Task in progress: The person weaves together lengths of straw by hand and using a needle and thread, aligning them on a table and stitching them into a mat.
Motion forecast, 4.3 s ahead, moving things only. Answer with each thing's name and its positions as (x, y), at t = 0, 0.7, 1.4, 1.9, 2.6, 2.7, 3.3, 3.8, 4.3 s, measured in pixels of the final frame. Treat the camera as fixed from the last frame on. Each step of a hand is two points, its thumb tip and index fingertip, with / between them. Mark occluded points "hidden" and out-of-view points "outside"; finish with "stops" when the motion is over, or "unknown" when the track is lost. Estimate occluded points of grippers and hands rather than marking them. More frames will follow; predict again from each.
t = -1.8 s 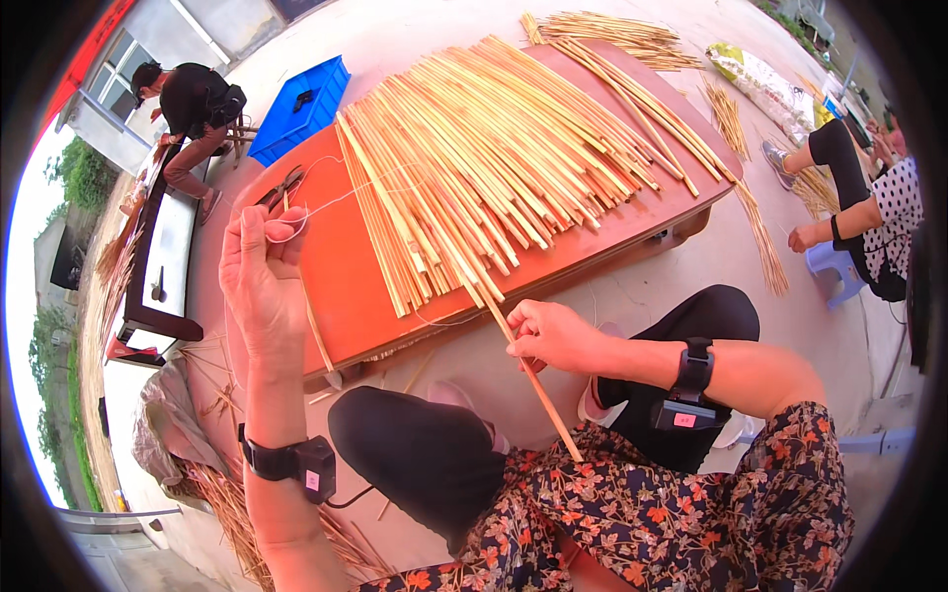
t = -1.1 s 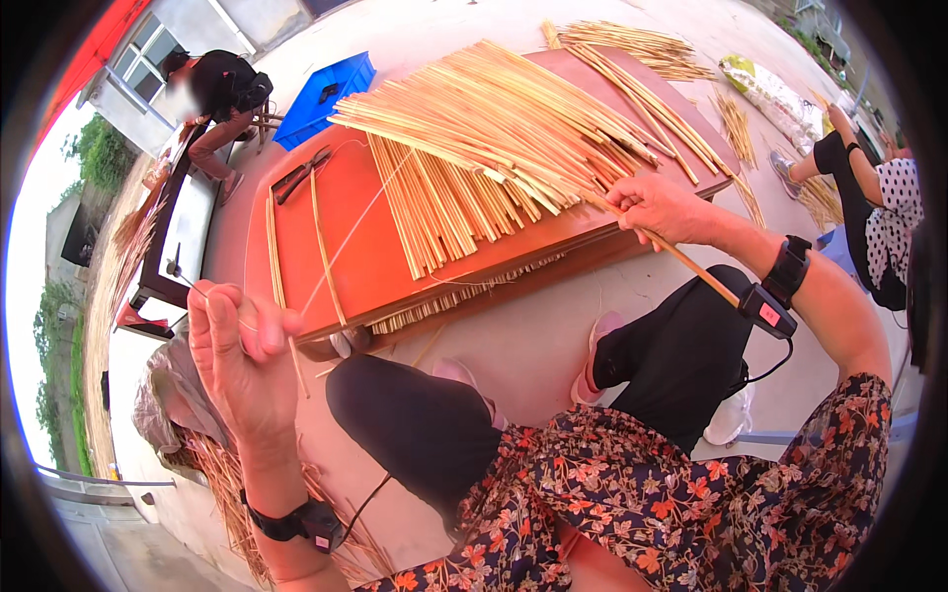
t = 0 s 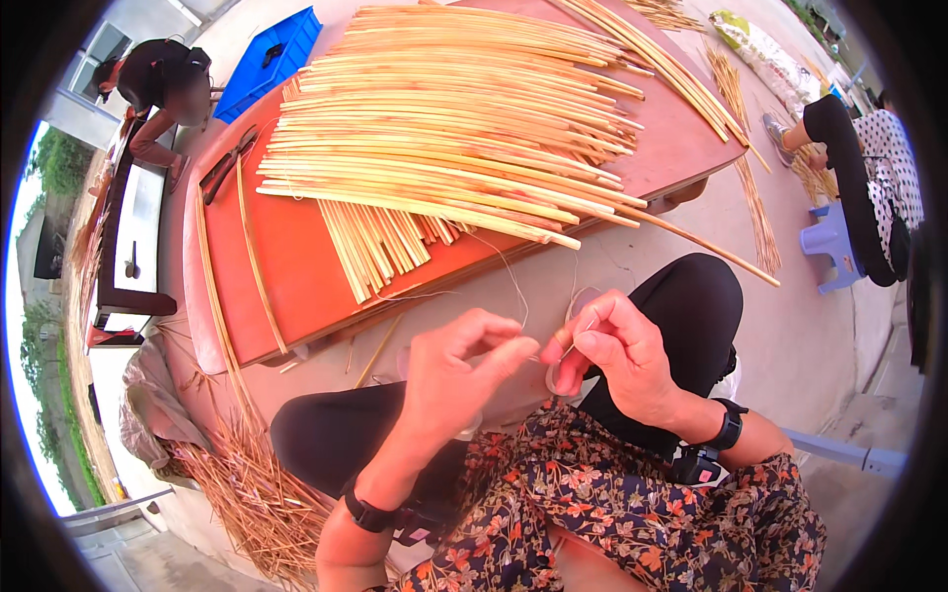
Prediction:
stitched straw mat: (452, 118) (452, 139) (447, 155) (452, 153) (446, 163) (445, 163) (439, 164) (437, 168) (433, 172)
white thread with needle: (524, 308) (514, 339) (550, 267) (557, 284) (564, 300) (564, 301) (564, 300) (562, 303) (543, 308)
left hand: (517, 337)/(515, 336) (436, 261)/(436, 272) (443, 279)/(444, 290) (444, 290)/(444, 302) (461, 309)/(463, 320) stops
right hand: (578, 338)/(578, 340) (541, 506)/(539, 502) (537, 201)/(547, 203) (511, 215)/(517, 211) (521, 240)/(517, 224) (516, 238)/(510, 222) (509, 240)/(504, 226) (507, 253)/(506, 230) (499, 276)/(499, 248)

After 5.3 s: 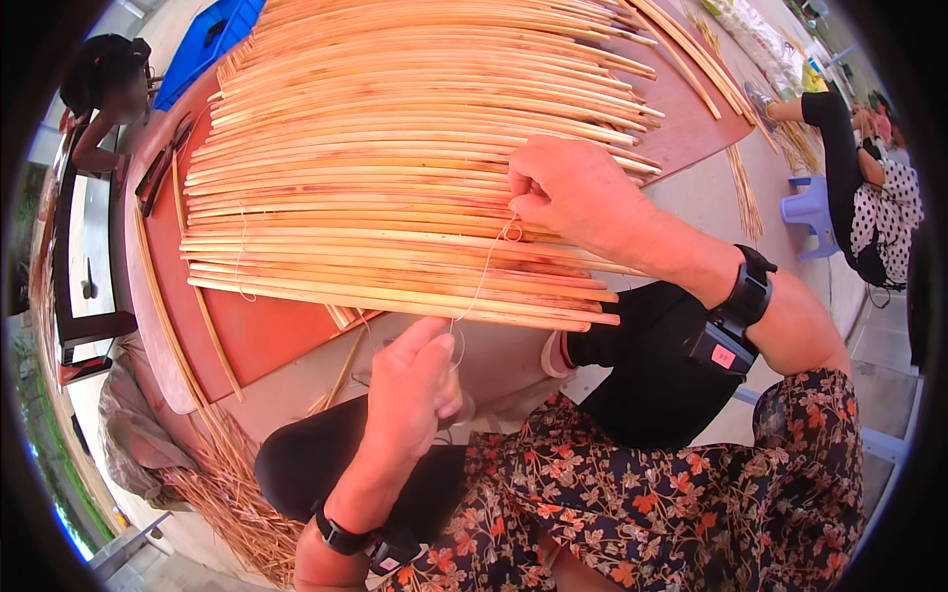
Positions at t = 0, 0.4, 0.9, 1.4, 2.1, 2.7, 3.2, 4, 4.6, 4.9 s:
stitched straw mat: (421, 157) (422, 156) (415, 160) (397, 179) (405, 181) (460, 172) (479, 179) (483, 200) stops
white thread with needle: (486, 269) (484, 275) (470, 287) (466, 296) (473, 365) (517, 332) (555, 358) (527, 329) stops
left hand: (451, 339)/(466, 321) (453, 344)/(470, 325) (454, 340)/(471, 322) (441, 332)/(450, 332) (435, 310)/(448, 320) (510, 287)/(502, 318) (527, 288)/(527, 299) (512, 296)/(527, 312) (514, 297)/(525, 316) (515, 298)/(522, 320)
right hand: (528, 196)/(536, 189) (522, 217)/(532, 197) (504, 325)/(505, 264) (533, 294)/(518, 288) (528, 408)/(532, 400) (623, 285)/(619, 286) (606, 385)/(605, 384) (558, 344)/(544, 331) (556, 345)/(543, 321) (561, 345)/(544, 323)

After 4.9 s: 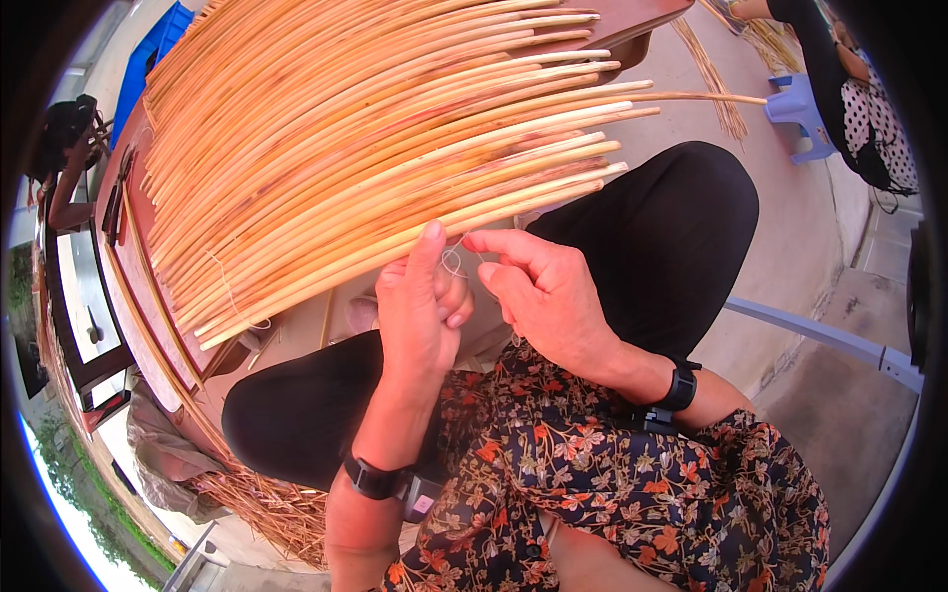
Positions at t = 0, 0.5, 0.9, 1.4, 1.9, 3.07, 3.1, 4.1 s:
stitched straw mat: (364, 136) (363, 132) (358, 133) (358, 131) (353, 123) (322, 130) (321, 129) (308, 147)
white thread with needle: (452, 259) (456, 253) (439, 248) (436, 253) (436, 248) (460, 289) (464, 286) (387, 224)
left hand: (429, 226)/(443, 249) (432, 222)/(438, 254) (403, 212)/(411, 224) (405, 216)/(414, 235) (403, 209)/(417, 227) (401, 237)/(414, 239) (404, 236)/(415, 237) (384, 235)/(386, 224)
right hand: (492, 270)/(474, 248) (482, 249)/(463, 240) (476, 254)/(456, 250) (468, 246)/(448, 251) (467, 242)/(446, 240) (529, 278)/(525, 268) (524, 272)/(524, 261) (428, 226)/(407, 229)

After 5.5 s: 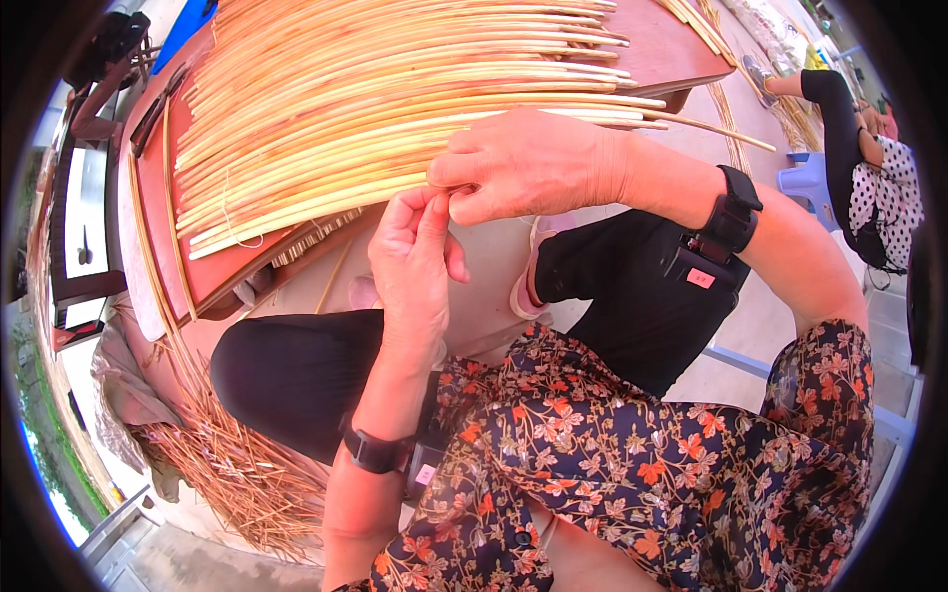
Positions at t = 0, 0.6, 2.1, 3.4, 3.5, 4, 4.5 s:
stitched straw mat: (393, 96) (401, 88) (409, 100) stops
white thread with needle: (444, 191) (536, 240) (459, 207) (456, 214) stops
left hand: (439, 194)/(452, 195) (436, 205)/(442, 205) (427, 233)/(418, 231) (439, 225)/(451, 223) (433, 225)/(446, 220) (451, 229)/(451, 222) (455, 236)/(462, 237)
right hand: (487, 206)/(473, 198) (633, 308)/(640, 305) (528, 223)/(514, 218) (496, 226)/(484, 219) (493, 227)/(480, 218) (487, 224)/(474, 220) (473, 228)/(458, 226)

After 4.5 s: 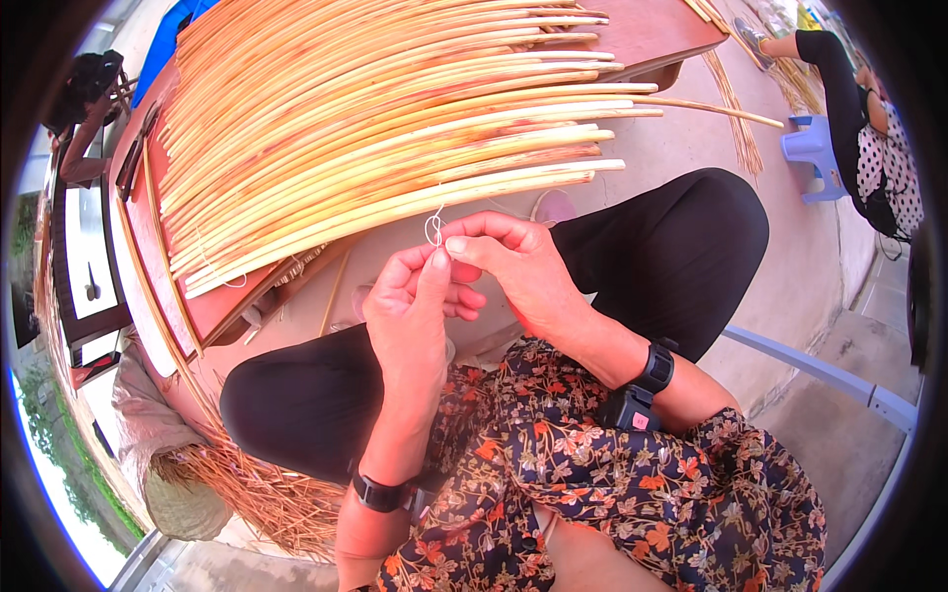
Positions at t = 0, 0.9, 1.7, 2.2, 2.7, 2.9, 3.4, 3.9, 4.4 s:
white thread with needle: (434, 231) (435, 232) (441, 236) (447, 238) (448, 236) (453, 237) (508, 257) (601, 384) (476, 299)
left hand: (439, 252)/(448, 250) (427, 250)/(439, 245) (423, 238)/(449, 245) (430, 241)/(454, 248) (438, 240)/(454, 250) (445, 242)/(458, 252) (450, 238)/(454, 248) (432, 216)/(452, 215) (430, 219)/(426, 220)
right hand: (458, 241)/(443, 239) (499, 244)/(488, 226) (481, 260)/(476, 253) (479, 260)/(477, 250) (480, 263)/(478, 243) (473, 252)/(460, 241) (619, 268)/(620, 255) (839, 524)/(819, 534) (514, 229)/(496, 228)

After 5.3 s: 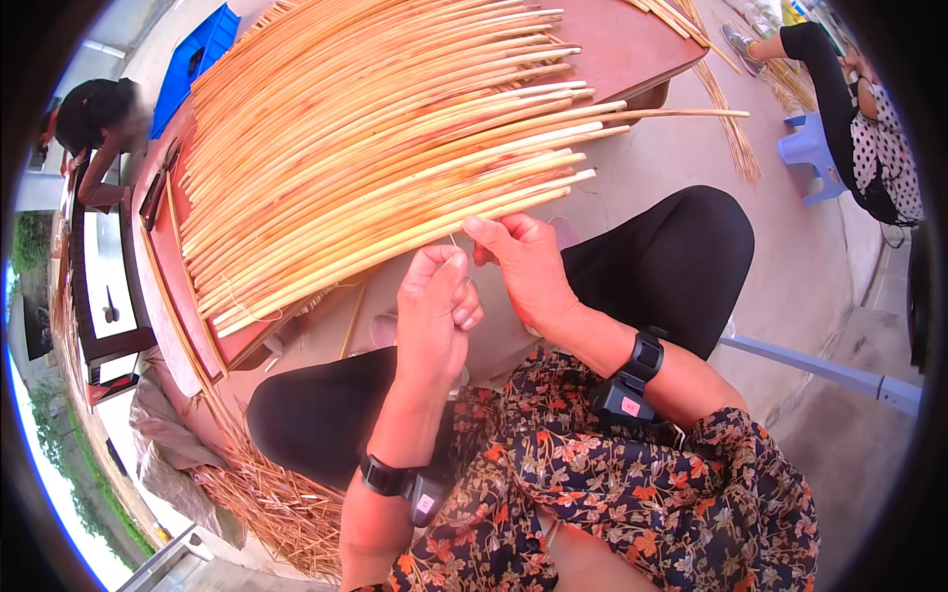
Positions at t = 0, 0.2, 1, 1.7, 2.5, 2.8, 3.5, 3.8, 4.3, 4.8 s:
stitched straw mat: (373, 145) (377, 148) (383, 153) (376, 162) (371, 168) (370, 168) (368, 170) (367, 164) (374, 152) (386, 154)
white thread with needle: (453, 241) (445, 255) (463, 283) (447, 268) (446, 274) (446, 275) (446, 272) (444, 265) (448, 260) (460, 261)
left hand: (461, 257)/(460, 263) (436, 251)/(450, 256) (437, 237)/(453, 236) (409, 241)/(418, 288) (412, 239)/(422, 276) unknown
right hand: (472, 223)/(470, 237) (475, 229)/(470, 235) (492, 278)/(492, 282) (475, 285)/(461, 273) (478, 286)/(462, 271) (477, 287)/(461, 271) (473, 277)/(457, 264) (466, 271)/(452, 263) (473, 266)/(457, 263) (488, 260)/(471, 261)

